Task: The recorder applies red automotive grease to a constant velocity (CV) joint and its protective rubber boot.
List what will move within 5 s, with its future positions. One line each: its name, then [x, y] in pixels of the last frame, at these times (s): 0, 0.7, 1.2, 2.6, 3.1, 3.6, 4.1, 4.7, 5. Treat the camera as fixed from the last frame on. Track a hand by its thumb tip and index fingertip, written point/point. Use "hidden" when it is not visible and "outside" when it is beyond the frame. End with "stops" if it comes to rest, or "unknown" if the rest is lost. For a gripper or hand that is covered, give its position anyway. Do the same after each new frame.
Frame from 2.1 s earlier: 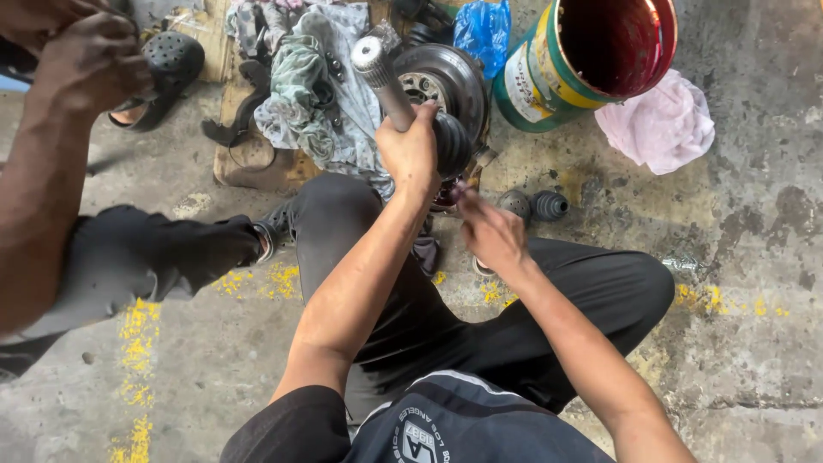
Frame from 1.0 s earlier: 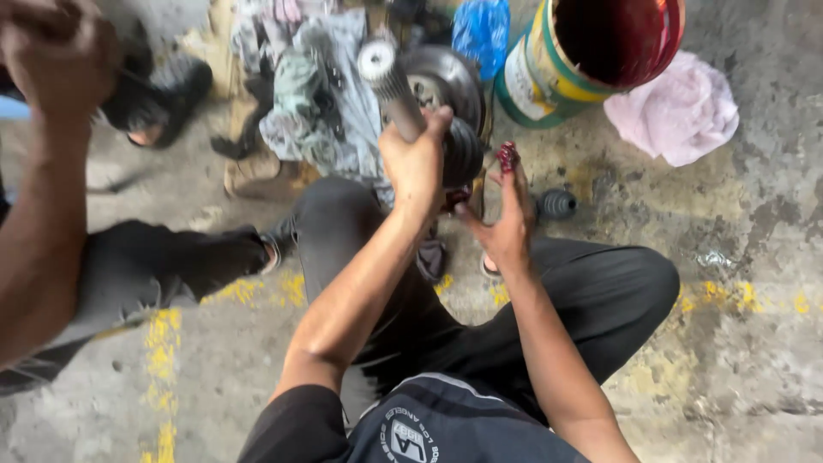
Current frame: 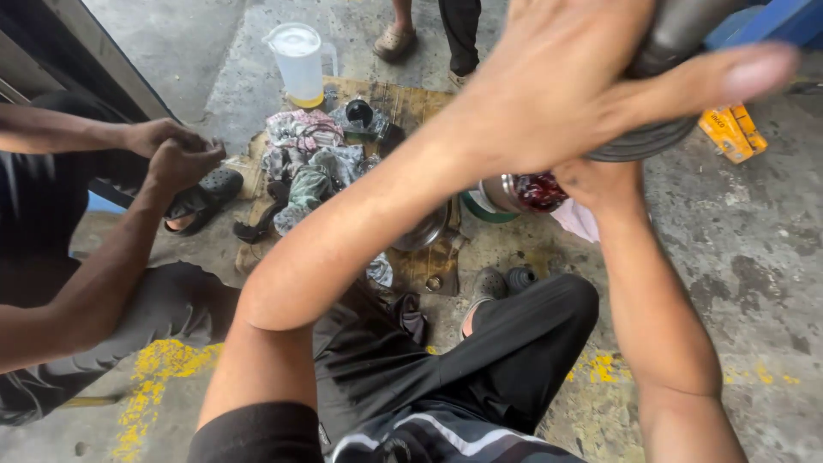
CV axle shaft with ribbed rubber boot: [617, 139] [624, 184] [561, 149] [537, 176] [520, 143] [512, 137] [482, 119] [424, 105] [427, 108]
right hand: [538, 140]/[552, 110] [539, 205]/[547, 189] [503, 204]/[517, 186] [453, 234]/[473, 193] [465, 235]/[471, 209] [454, 256]/[465, 215] [454, 261]/[470, 216] [430, 228]/[438, 171] [440, 227]/[444, 171]

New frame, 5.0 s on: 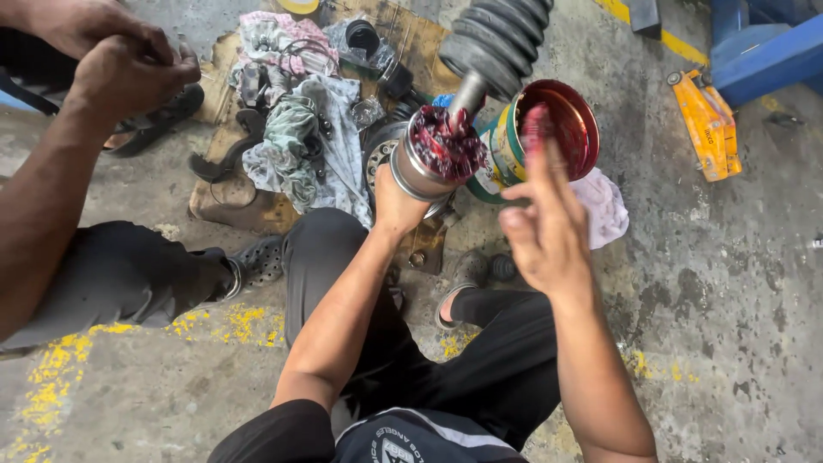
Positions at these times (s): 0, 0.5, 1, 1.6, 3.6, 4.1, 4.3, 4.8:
CV axle shaft with ribbed rubber boot: [491, 49] [498, 44] [499, 51] [518, 52] [562, 189] [597, 200] [549, 208] [434, 208]
left hand: [460, 173]/[439, 142] [474, 181]/[453, 148] [460, 176]/[444, 152] [467, 185]/[446, 151] [470, 172]/[453, 160] [469, 183]/[451, 142] [454, 170]/[429, 129] [383, 168]/[337, 129]
right hand: [510, 219]/[519, 145] [465, 216]/[499, 138] [448, 246]/[476, 169] [513, 213]/[505, 156] outside unknown

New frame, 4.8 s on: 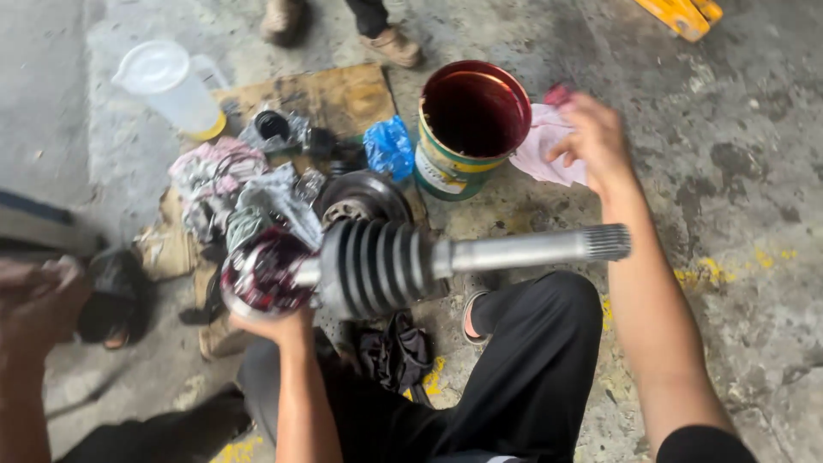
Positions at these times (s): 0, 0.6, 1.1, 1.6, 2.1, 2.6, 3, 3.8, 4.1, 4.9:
CV axle shaft with ribbed rubber boot: [366, 269] [335, 326] [359, 308] [401, 263] [429, 281] [464, 296] [492, 297] [511, 307] [511, 310] [495, 307]
left hand: [296, 268]/[235, 261] [283, 256]/[233, 253] [282, 256]/[239, 248] [296, 273]/[261, 265] [408, 297]/[384, 278] [428, 304]/[403, 273] [415, 296]/[386, 271] [431, 320]/[401, 289] [430, 319]/[406, 288] [446, 311]/[434, 272]
right hand: [574, 115]/[558, 103] [456, 168]/[476, 184] [460, 162]/[476, 183] [640, 157]/[569, 142] [627, 258]/[582, 207] [776, 362]/[708, 290] [733, 306]/[704, 275] [466, 345]/[454, 297] [449, 339]/[446, 303] [421, 323]/[420, 303]

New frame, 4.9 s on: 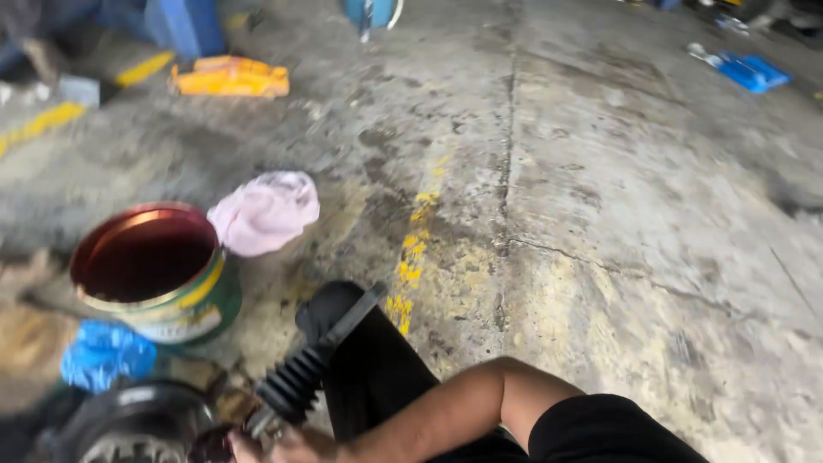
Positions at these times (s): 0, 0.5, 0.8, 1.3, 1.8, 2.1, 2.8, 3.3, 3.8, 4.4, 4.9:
CV axle shaft with ribbed rubber boot: [291, 383] [304, 383] [311, 383] [321, 382] [322, 386] [322, 386] [322, 387] [321, 386] [321, 382] [323, 386] [311, 371]

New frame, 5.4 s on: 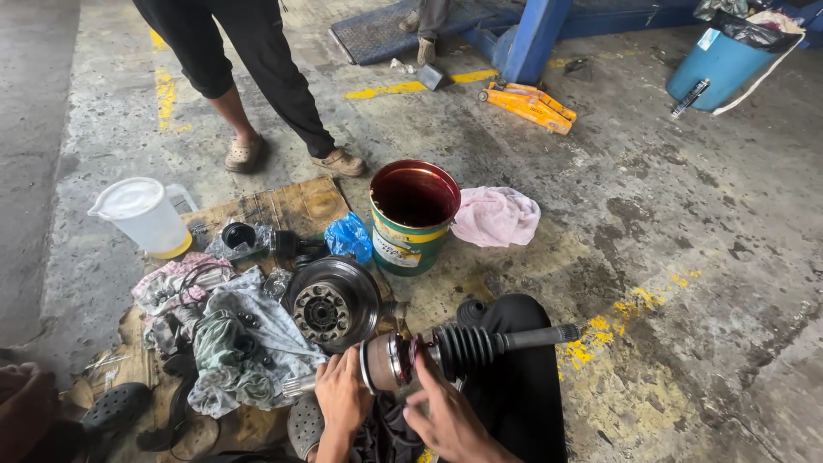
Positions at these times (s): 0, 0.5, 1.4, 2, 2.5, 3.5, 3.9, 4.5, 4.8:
left hand: [366, 382]/[356, 345] [365, 380]/[352, 343] [362, 381]/[349, 337] [362, 379]/[352, 339] [362, 377]/[348, 342] [358, 372]/[350, 337] [358, 370]/[356, 346] [356, 367]/[353, 340] [357, 360]/[357, 342]
right hand: [407, 414]/[419, 352] [397, 423]/[408, 357] [424, 419]/[427, 365] [400, 420]/[418, 355] [406, 433]/[409, 378] [421, 411]/[448, 357] [382, 400]/[425, 343] [383, 432]/[410, 371] [403, 416]/[443, 356]

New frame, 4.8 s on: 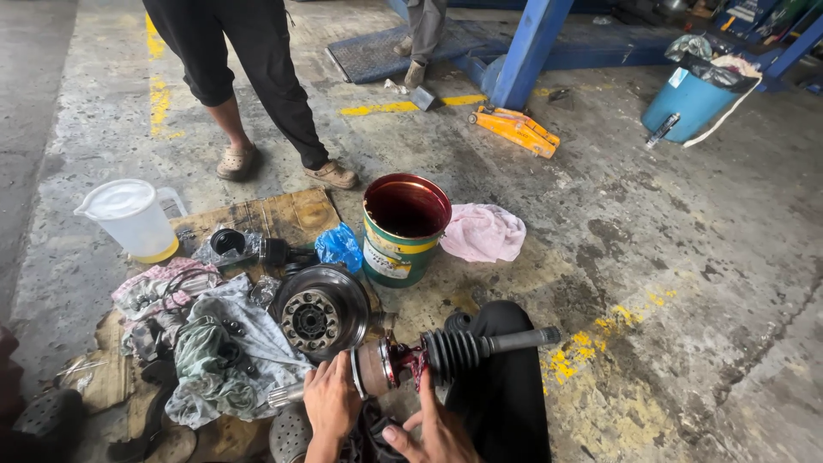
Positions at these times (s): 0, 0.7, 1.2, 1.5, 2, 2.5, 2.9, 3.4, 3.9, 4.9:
CV axle shaft with ribbed rubber boot: [447, 354] [445, 356] [443, 358] [442, 363] [447, 392] [453, 392] [448, 387] [452, 390] [450, 387] [455, 397]
left hand: [346, 373]/[347, 355] [345, 374]/[343, 353] [347, 383]/[344, 354] [346, 405]/[341, 355] [355, 451]/[345, 393] [373, 442]/[362, 397] stops
right hand: [392, 429]/[432, 370] [375, 437]/[400, 391] [376, 423]/[399, 375] [385, 430]/[415, 377] outside/[444, 396] outside/[412, 414] [393, 454]/[425, 382] outside/[413, 409] [404, 462]/[419, 409] [401, 462]/[420, 402]

